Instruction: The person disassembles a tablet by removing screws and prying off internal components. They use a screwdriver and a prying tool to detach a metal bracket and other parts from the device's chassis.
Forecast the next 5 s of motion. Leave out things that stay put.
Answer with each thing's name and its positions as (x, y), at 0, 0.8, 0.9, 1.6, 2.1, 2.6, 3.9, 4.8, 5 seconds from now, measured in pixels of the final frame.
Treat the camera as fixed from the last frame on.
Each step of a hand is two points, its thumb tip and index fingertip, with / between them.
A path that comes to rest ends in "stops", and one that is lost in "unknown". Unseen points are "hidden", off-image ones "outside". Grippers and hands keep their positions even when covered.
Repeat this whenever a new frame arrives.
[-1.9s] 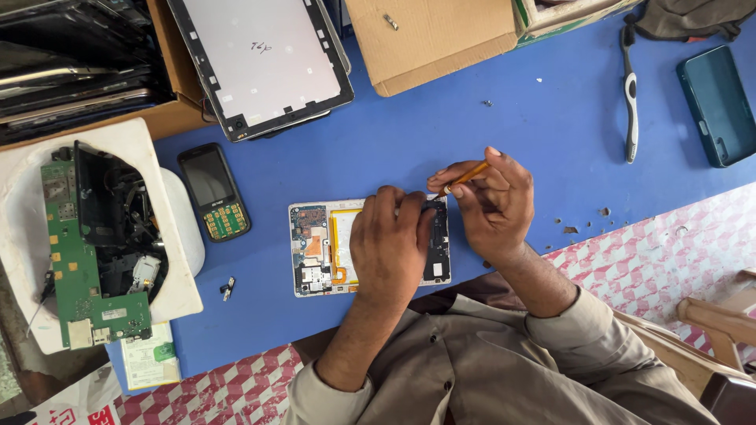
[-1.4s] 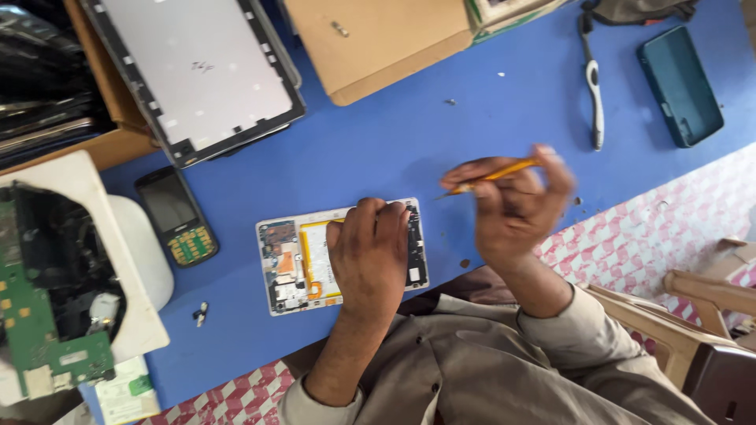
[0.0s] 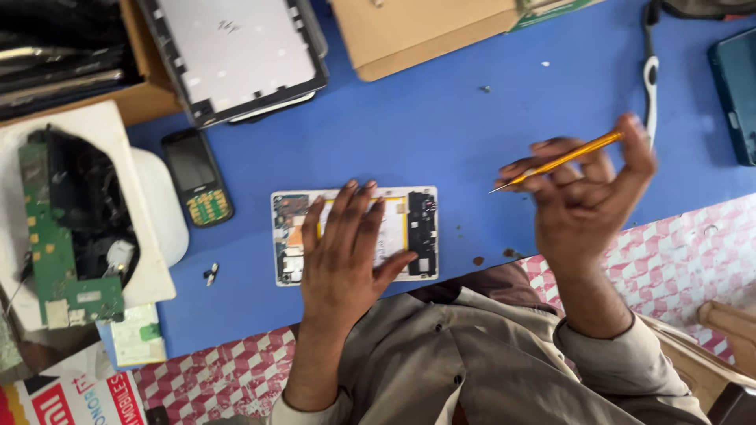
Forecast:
orange precision screwdriver: (562, 159) (455, 190) (452, 190) (444, 197) (432, 199) (423, 200) (431, 191) (421, 203) (425, 198)
right hand: (534, 171)/(621, 131) (444, 196)/(476, 168) (442, 197)/(473, 170) (435, 202)/(458, 182) (419, 201)/(439, 184) (431, 195)/(429, 181) (423, 194)/(440, 168) (421, 200)/(422, 186) (418, 209)/(429, 182)

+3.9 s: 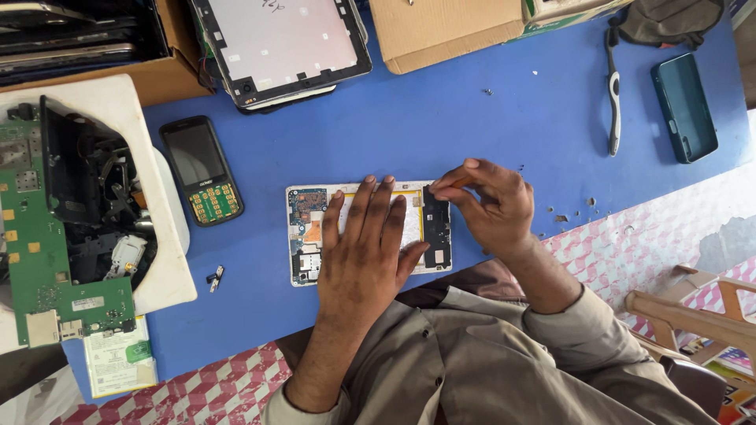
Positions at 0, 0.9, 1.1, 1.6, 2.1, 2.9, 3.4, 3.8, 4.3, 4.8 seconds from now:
orange precision screwdriver: (456, 183) (453, 193) (457, 189) (458, 181) (443, 189) (456, 191) (454, 186) (462, 186) (488, 180) (468, 183)
left hand: (426, 244)/(397, 201) (429, 240)/(398, 201) (428, 240)/(398, 201) (422, 242)/(425, 203) (433, 236)/(423, 205) (430, 226)/(423, 206) (429, 223)/(425, 212) (435, 219)/(423, 215) stops
right hand: (443, 188)/(471, 159) (446, 192)/(464, 174) (442, 201)/(470, 171) (443, 186)/(468, 155) (444, 188)/(453, 166) (449, 196)/(477, 179) (447, 201)/(467, 175) (448, 203)/(482, 169) (471, 189)/(523, 159) (452, 190)/(493, 159)

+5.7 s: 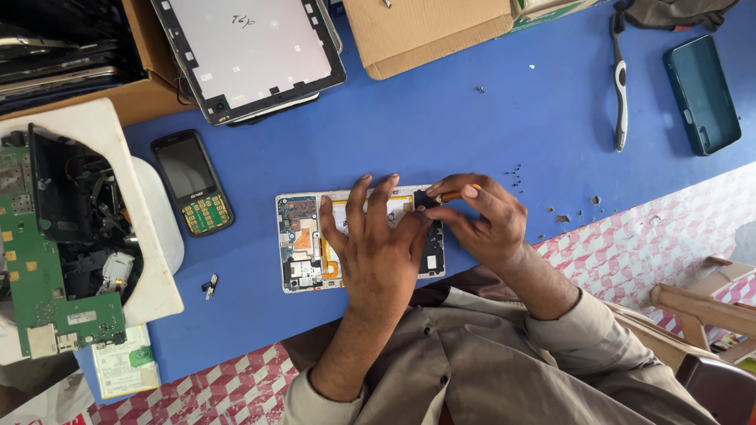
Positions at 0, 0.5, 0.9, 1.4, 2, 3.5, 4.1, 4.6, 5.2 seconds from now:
orange precision screwdriver: (451, 196) (457, 193) (471, 180) (452, 196) (451, 197) stops
right hand: (431, 207)/(466, 184) (447, 196)/(481, 170) (454, 189)/(499, 159) (436, 198)/(471, 178) (437, 200)/(469, 177) (440, 198)/(468, 169) (442, 202)/(471, 185) (441, 200)/(465, 183) (437, 206)/(463, 184)

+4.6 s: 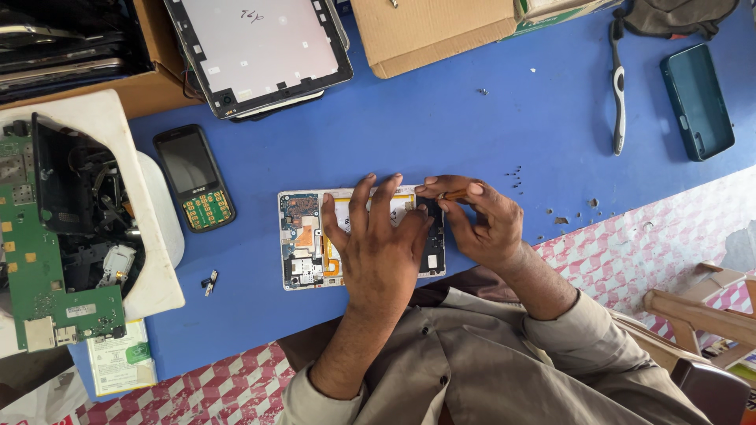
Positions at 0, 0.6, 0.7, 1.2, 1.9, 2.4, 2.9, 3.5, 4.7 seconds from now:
opened white tablet: (363, 237) (363, 237) (362, 236) (359, 232) (361, 233) (361, 233) (361, 233) (361, 233) (359, 219)
orange precision screwdriver: (454, 195) (450, 195) (456, 190) (497, 174) (550, 168) (612, 161) (645, 117) (616, 115) (516, 268)
left hand: (427, 222)/(415, 218) (427, 222)/(414, 217) (428, 222)/(415, 217) (428, 213)/(414, 206) (481, 202)/(468, 190) (534, 187)/(527, 179) (526, 176)/(530, 163) (431, 229)/(414, 201) (386, 287)/(300, 219)
right hand: (445, 197)/(469, 180) (440, 203)/(467, 180) (444, 196)/(478, 167) (468, 186)/(537, 155) (513, 179)/(600, 149) (571, 173)/(669, 144) (615, 123)/(694, 103) (603, 117)/(662, 93) (498, 267)/(523, 257)

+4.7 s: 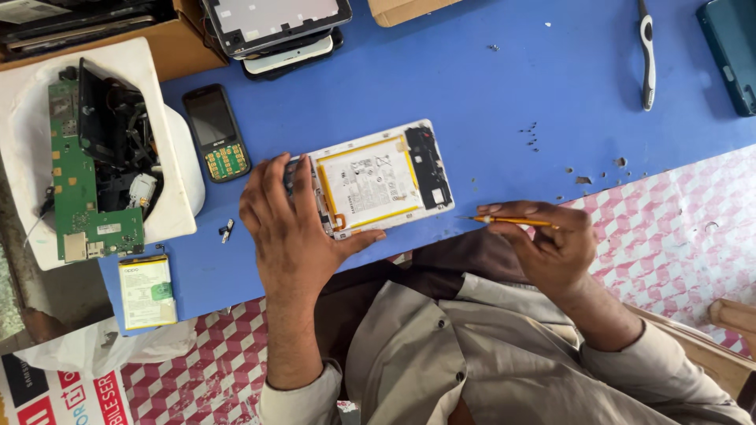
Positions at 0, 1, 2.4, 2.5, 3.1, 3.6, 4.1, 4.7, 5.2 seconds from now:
orange precision screwdriver: (515, 221) (470, 208) (461, 206) (461, 207) (462, 204) (460, 203) (463, 205) stops
left hand: (385, 237)/(304, 165) (391, 220)/(343, 162) (386, 215)/(340, 166) stops
right hand: (499, 223)/(521, 208) (482, 225)/(473, 205) (472, 222)/(469, 210) (472, 222)/(472, 213) (472, 220)/(466, 205) (471, 222)/(475, 211) (473, 219)/(474, 210) (476, 220)/(474, 212) (473, 224)/(468, 205)

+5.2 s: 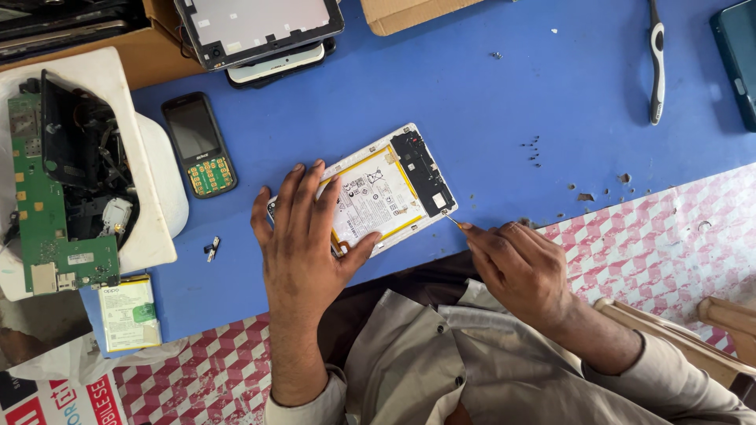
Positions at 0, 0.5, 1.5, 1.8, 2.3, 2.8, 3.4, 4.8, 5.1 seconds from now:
orange precision screwdriver: (463, 227) (464, 228) (465, 223) (462, 220) (462, 216) (498, 215) (473, 183) (461, 190) (490, 186)
left hand: (381, 235)/(334, 181) (381, 233)/(334, 181) (381, 235)/(333, 181) (381, 234)/(333, 181) (382, 234)/(334, 182) (383, 235)/(335, 181) (385, 244)/(338, 184) (383, 248)/(343, 187) (430, 243)/(381, 198)
right hand: (473, 241)/(469, 222) (474, 238)/(471, 224) (473, 236)/(474, 228) (470, 240)/(467, 223) (473, 234)/(474, 223) (485, 219)/(483, 205) (485, 195)/(485, 182) (474, 196)/(472, 183) (484, 190)/(486, 177)

